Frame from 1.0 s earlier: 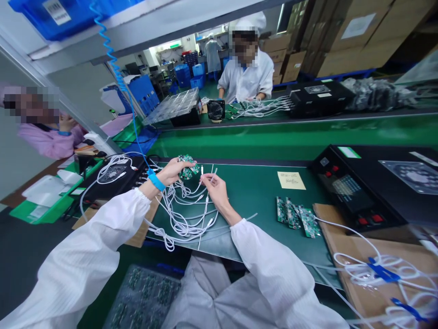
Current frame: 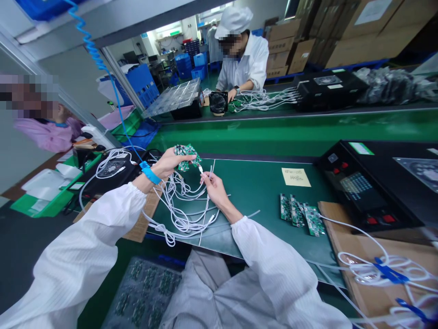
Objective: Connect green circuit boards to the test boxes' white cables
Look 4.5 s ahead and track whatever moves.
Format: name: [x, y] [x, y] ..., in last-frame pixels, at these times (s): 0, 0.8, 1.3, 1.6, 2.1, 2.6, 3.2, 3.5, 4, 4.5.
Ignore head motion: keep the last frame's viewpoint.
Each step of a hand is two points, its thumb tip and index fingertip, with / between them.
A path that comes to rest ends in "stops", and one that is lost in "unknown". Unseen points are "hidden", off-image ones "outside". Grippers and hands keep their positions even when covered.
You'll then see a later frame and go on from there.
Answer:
stack of green circuit boards: [183, 156] [188, 156] [190, 157] [190, 158] [183, 154] [197, 162] [199, 164] [201, 167] [200, 166] [182, 156]
green circuit board: [194, 158] [198, 157] [202, 157] [202, 158] [195, 153] [205, 160] [206, 161] [207, 162] [206, 161] [196, 157]
gray-white cable: [213, 166] [213, 166] [215, 166] [215, 167] [214, 167] [208, 171] [204, 176] [204, 177] [205, 178] [186, 166]
left hand: [199, 157]/[192, 158] [203, 157]/[193, 152] [204, 158]/[195, 154] [206, 159]/[195, 158] [197, 154]/[189, 155] [204, 162]/[205, 159] [202, 165]/[207, 159] [202, 168]/[208, 161] [202, 166]/[205, 163] [199, 156]/[190, 158]
right hand: [201, 172]/[200, 176] [200, 172]/[198, 174] [203, 172]/[200, 173] [205, 171]/[202, 173] [215, 167]/[206, 170] [210, 162]/[208, 160] [209, 162]/[206, 162] [209, 161]/[207, 162] [208, 158]/[204, 162] [201, 167]/[198, 171]

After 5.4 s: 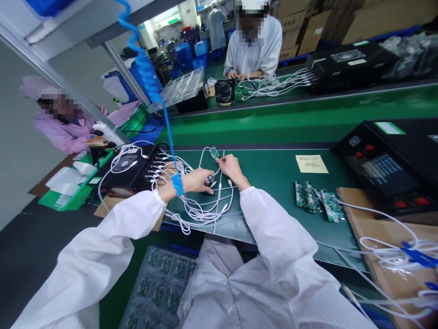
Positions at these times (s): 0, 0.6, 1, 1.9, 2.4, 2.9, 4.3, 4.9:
stack of green circuit boards: [209, 181] [202, 170] [193, 161] [197, 158] [198, 157] [199, 156] [203, 161] [203, 164]
gray-white cable: [222, 161] [226, 158] [228, 164] [227, 159] [227, 158] [224, 158] [220, 158] [211, 171]
left hand: [211, 192]/[211, 181] [210, 180]/[210, 174] [203, 159]/[201, 152] [210, 155]/[201, 149] [211, 156]/[203, 151] [214, 157]/[203, 152] [212, 162]/[211, 160] [210, 163]/[210, 162]
right hand: [216, 160]/[217, 165] [206, 173]/[207, 181] [206, 173]/[209, 170] [205, 170]/[206, 171] [205, 169]/[207, 170] [206, 171]/[205, 173] [217, 161]/[213, 151] [215, 161]/[212, 160]

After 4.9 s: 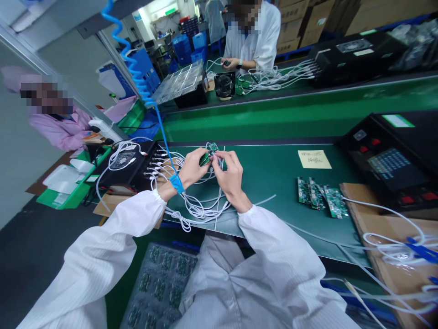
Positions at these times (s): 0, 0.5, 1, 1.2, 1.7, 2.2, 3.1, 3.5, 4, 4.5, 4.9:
stack of green circuit boards: [204, 160] [207, 160] [193, 155] [188, 151] [190, 151] [190, 156] [216, 180] [207, 173] [201, 159] [197, 151] [197, 149]
green circuit board: [209, 157] [212, 157] [207, 153] [204, 152] [205, 152] [222, 160] [223, 164] stops
white cable: hidden hidden hidden hidden [232, 184] [232, 188] [231, 194] [216, 191] [211, 190] stops
gray-white cable: [211, 167] [213, 169] [200, 162] [193, 158] [193, 158] [208, 161] hidden hidden hidden hidden hidden
left hand: [210, 159]/[211, 158] [209, 162]/[215, 159] [204, 153]/[200, 154] [202, 149]/[195, 152] [204, 151]/[198, 155] [202, 158]/[200, 158] [220, 191]/[219, 181] [221, 182]/[218, 176] [207, 153]/[207, 148] [208, 145]/[206, 142] [208, 144]/[207, 141]
right hand: [216, 157]/[213, 156] [218, 156]/[213, 155] [209, 164]/[209, 161] [205, 168]/[204, 168] [204, 169]/[203, 173] [210, 173]/[211, 179] [231, 189]/[229, 190] [215, 177]/[216, 183] [210, 177]/[212, 182] [206, 179]/[206, 184] [207, 177]/[207, 184]

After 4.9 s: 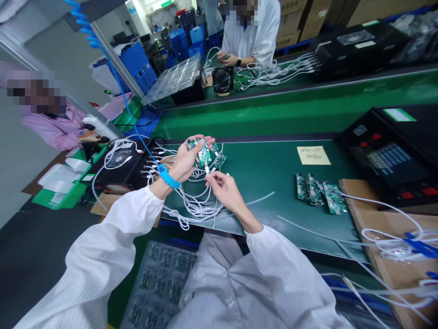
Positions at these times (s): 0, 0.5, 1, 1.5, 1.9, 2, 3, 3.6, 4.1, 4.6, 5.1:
stack of green circuit boards: [194, 146] [197, 146] [198, 150] [199, 152] [200, 155] [202, 157] [203, 172] [202, 172] [203, 174] [199, 162] [197, 159]
green circuit board: [204, 155] [210, 152] [211, 155] [215, 158] [218, 162] [218, 163] [211, 167] [210, 167] [210, 168] [214, 165] [208, 163]
white cable: [207, 187] [209, 185] [212, 185] [212, 186] [212, 183] [212, 184] hidden hidden hidden [219, 190] [217, 188]
gray-white cable: hidden hidden hidden hidden [218, 192] [218, 192] [209, 179] [209, 179] [208, 180] [204, 172] [199, 175]
gray-white cable: [261, 199] [261, 199] [261, 199] [261, 199] [261, 199] [261, 199] [261, 199] [261, 199] [261, 199] [261, 199] [244, 205]
left hand: [205, 141]/[204, 138] [212, 142]/[209, 135] [217, 152]/[205, 157] [222, 154]/[210, 156] [217, 155]/[209, 160] [218, 157]/[210, 163] [207, 171]/[211, 170] [204, 173]/[210, 170] [203, 174]/[209, 173] [212, 164]/[208, 162] [200, 162]/[205, 154]
right hand: [204, 175]/[205, 182] [209, 171]/[208, 176] [211, 171]/[210, 177] [214, 171]/[212, 178] [218, 171]/[218, 167] [217, 172]/[220, 166] [215, 171]/[211, 168] [214, 170]/[211, 168] [213, 171]/[210, 169] [238, 167]/[232, 165] [252, 197]/[253, 197]

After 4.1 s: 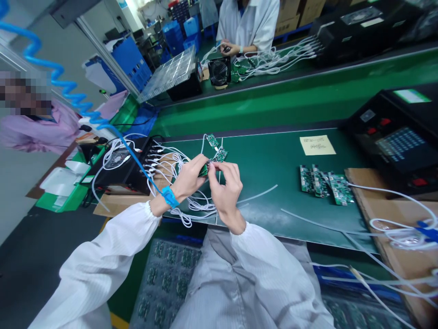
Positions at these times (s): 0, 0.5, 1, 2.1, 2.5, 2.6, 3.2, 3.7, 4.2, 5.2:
stack of green circuit boards: [203, 170] [198, 158] [197, 155] [228, 186] [220, 178] [215, 166] [215, 153] [214, 146] [217, 142] [214, 150]
green circuit board: hidden hidden hidden hidden hidden hidden [221, 159] [223, 156] [226, 155] [231, 151]
gray-white cable: [208, 176] [204, 168] [199, 171] hidden hidden hidden hidden hidden hidden hidden
gray-white cable: [261, 194] [261, 194] [246, 200] [254, 172] [249, 164] [249, 166] [238, 173] [238, 172] [242, 169] [244, 167]
left hand: [203, 170]/[209, 168] [212, 159]/[208, 158] [199, 158]/[204, 150] [237, 195]/[237, 188] [235, 186]/[234, 179] [228, 175]/[229, 168] [221, 145]/[222, 141] [224, 139]/[226, 137] [230, 142]/[227, 131] [236, 145]/[223, 154]
right hand: [213, 166]/[209, 165] [239, 161]/[233, 159] [254, 191]/[255, 191] [243, 181]/[241, 177] [237, 169]/[238, 166] [237, 169]/[237, 167] [230, 175]/[228, 177] [230, 174]/[228, 178] [233, 172]/[230, 174] [234, 169]/[232, 169]

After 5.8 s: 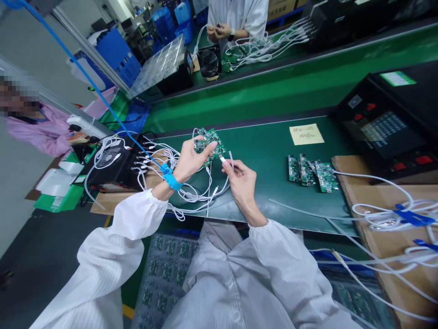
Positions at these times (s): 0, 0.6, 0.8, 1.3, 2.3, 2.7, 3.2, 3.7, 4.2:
stack of green circuit boards: [200, 146] [197, 147] [198, 148] [199, 147] [204, 146] [207, 146] [213, 153] [205, 154] [197, 148]
green circuit board: [217, 145] [216, 146] [216, 146] [218, 146] [224, 136] [231, 133] [229, 134] [227, 136] [220, 141]
left hand: [221, 140]/[211, 148] [219, 142]/[209, 151] [221, 143]/[210, 153] [224, 145]/[212, 153] [220, 146]/[220, 143] [222, 148]/[219, 141] [223, 152]/[221, 148] [220, 152]/[218, 153] [213, 138]/[214, 142]
right hand: [222, 161]/[222, 162] [220, 162]/[218, 161] [221, 162]/[219, 161] [222, 163]/[219, 162] [223, 138]/[213, 148] [228, 134]/[213, 139] [226, 136]/[213, 136] [225, 139]/[225, 132] [224, 137]/[217, 132]

